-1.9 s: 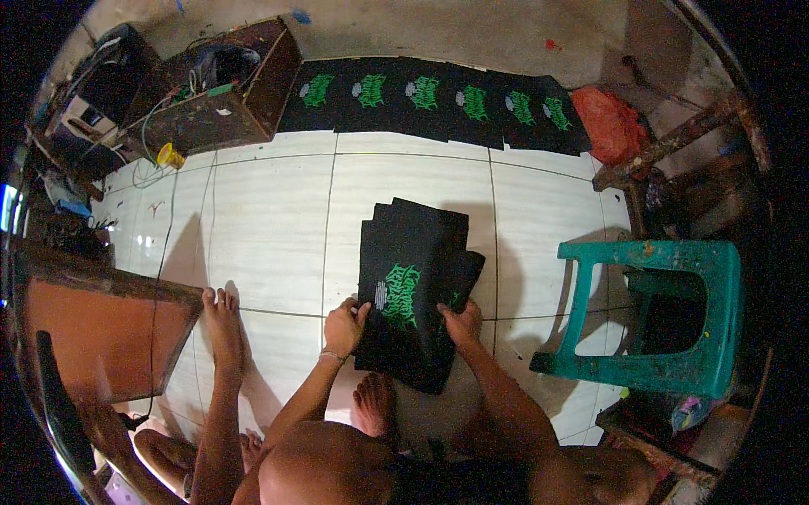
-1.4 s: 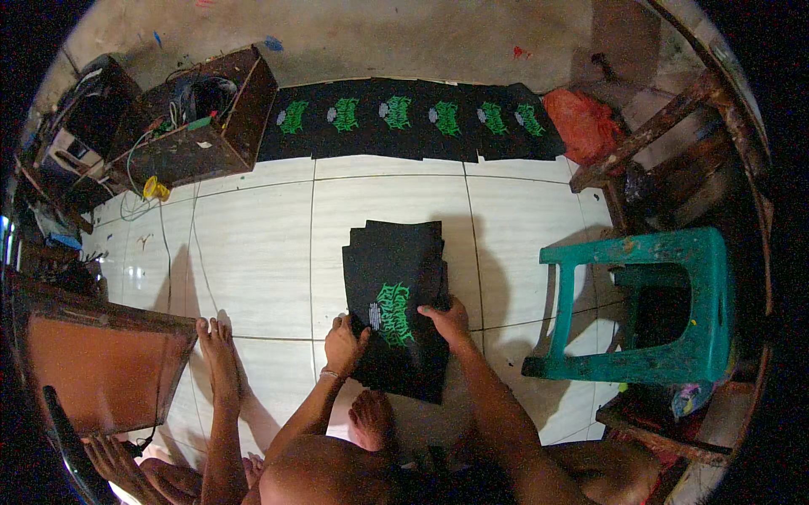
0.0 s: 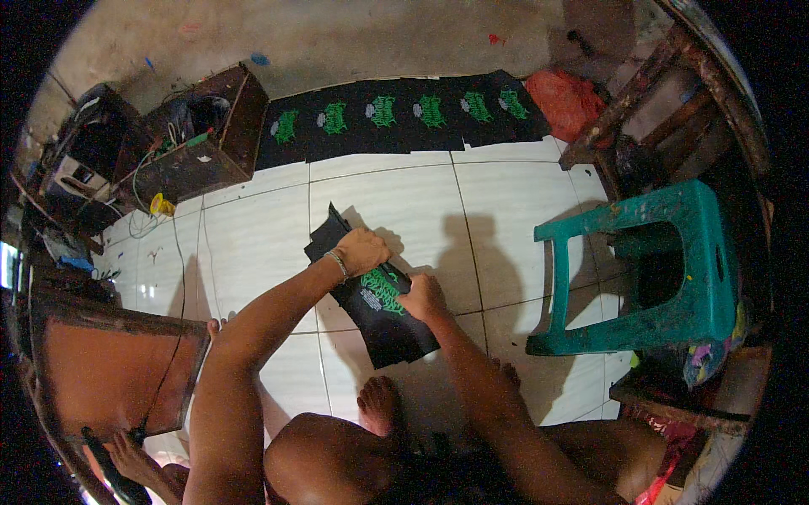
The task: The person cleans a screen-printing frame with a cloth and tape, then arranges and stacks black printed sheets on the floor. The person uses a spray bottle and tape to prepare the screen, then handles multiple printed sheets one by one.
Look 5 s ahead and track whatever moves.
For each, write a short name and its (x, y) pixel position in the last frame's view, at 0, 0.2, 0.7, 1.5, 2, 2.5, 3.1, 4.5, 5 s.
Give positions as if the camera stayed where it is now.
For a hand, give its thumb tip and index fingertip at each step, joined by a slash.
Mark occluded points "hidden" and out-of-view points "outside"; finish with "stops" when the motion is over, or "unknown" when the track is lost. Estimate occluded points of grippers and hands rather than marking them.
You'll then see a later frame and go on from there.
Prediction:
stack of black printed sheets: (377, 290) (387, 261) (388, 245) (386, 242) (380, 243) (368, 253) stops
black sheet with green print: (513, 105) (513, 105) (513, 105) (513, 105) (513, 105) (513, 105) (512, 111) (507, 122) hidden
left hand: (373, 258)/(372, 256) (346, 235)/(353, 230) (346, 248)/(350, 234) (345, 237)/(344, 220) (332, 227)/(336, 220) (375, 224)/(389, 209) (397, 182)/(396, 172) (472, 139)/(462, 142) (447, 162)/(438, 141)
right hand: (398, 293)/(406, 279) (406, 258)/(411, 253) (417, 229)/(418, 230) (421, 230)/(413, 218) (405, 239)/(408, 228) (429, 254)/(440, 248) (528, 155)/(541, 165) (497, 143)/(498, 148) (485, 135)/(500, 135)

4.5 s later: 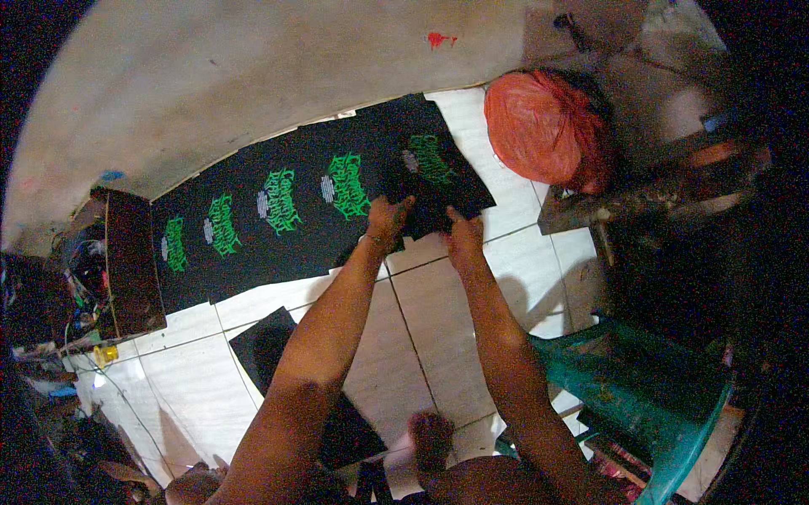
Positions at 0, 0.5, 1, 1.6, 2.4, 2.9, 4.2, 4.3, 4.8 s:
black sheet with green print: (427, 162) (414, 161) (468, 214) (445, 229) hidden hidden hidden hidden hidden
black sheet with green print: (345, 187) (345, 187) (344, 184) (340, 183) (402, 240) hidden hidden hidden hidden
black sheet with green print: (278, 203) (278, 203) (278, 203) (278, 203) (279, 204) (371, 248) hidden hidden hidden
black sheet with green print: (220, 226) (220, 226) (220, 226) (220, 226) (220, 226) (220, 226) (346, 244) hidden hidden
black sheet with green print: (173, 245) (173, 245) (173, 245) (173, 245) (173, 245) (173, 245) (264, 245) (323, 247) (303, 298)
left hand: (414, 207)/(401, 207) (383, 251)/(366, 220) (365, 235)/(366, 220) (412, 261)/(401, 230) (316, 244)/(305, 231) (374, 291)/(354, 271) (322, 275)/(316, 261) (380, 289)/(373, 278) (278, 337)/(276, 329)
right hand: (451, 207)/(453, 205) (432, 182)/(454, 173) (489, 241)/(489, 220) (464, 249)/(467, 233) (428, 252)/(434, 240) (404, 257)/(409, 245) (368, 240)/(375, 231) (363, 245)/(369, 233) (349, 299)/(351, 274)

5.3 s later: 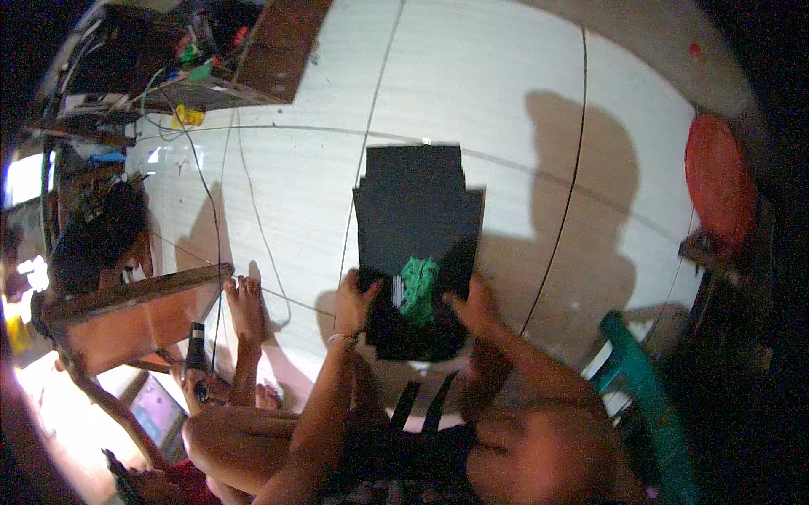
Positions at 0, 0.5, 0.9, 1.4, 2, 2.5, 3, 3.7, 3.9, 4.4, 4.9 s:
stack of black printed sheets: (416, 271) (430, 242) (426, 236) (424, 240) (441, 216) (453, 221) (464, 224) (470, 221) (496, 126) (495, 186) (478, 217)
left hand: (381, 283)/(367, 277) (405, 266)/(393, 258) (391, 252)/(390, 232) (372, 249)/(379, 231) (380, 230)/(382, 217) (416, 243)/(414, 235) (439, 260)/(440, 254) (472, 279)/(467, 253) (472, 269)/(448, 220) (482, 246)/(438, 188) (484, 245)/(431, 190)
right hand: (446, 294)/(459, 273) (457, 248)/(464, 235) (475, 229)/(462, 185) (473, 230)/(475, 212) (508, 227)/(507, 202) (494, 150)/(490, 123) (492, 267)/(484, 264) (483, 208)/(491, 189) (472, 212)/(488, 153) (449, 352)/(624, 80) (461, 228)/(470, 135)

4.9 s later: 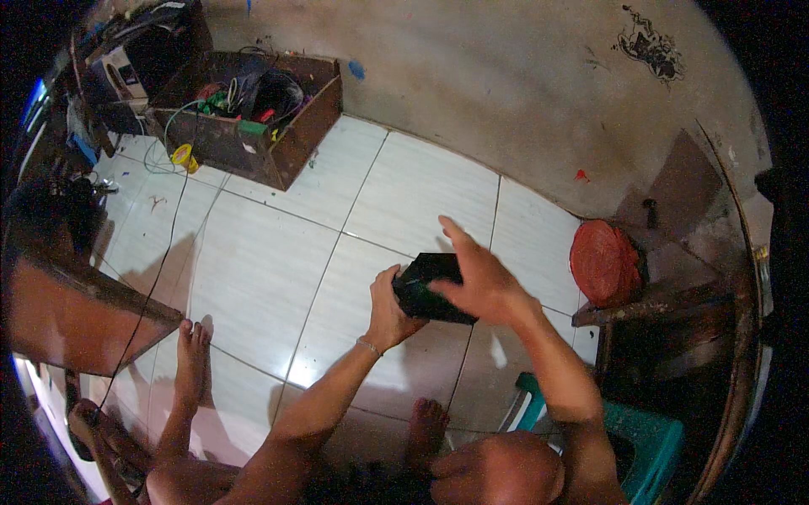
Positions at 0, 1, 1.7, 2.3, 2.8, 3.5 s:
stack of black printed sheets: (430, 287) (416, 284) (398, 285) (414, 311) (413, 299) (402, 306)
left hand: (430, 310)/(401, 265) (371, 262)/(372, 255) (373, 317)/(368, 310) (372, 280)/(371, 262) (362, 293)/(372, 279) (382, 279)/(377, 256)
right hand: (434, 274)/(445, 221) (463, 299)/(463, 287) (465, 246)/(476, 227) (445, 324)/(441, 310) (457, 306)/(461, 297) (425, 337)/(430, 338)

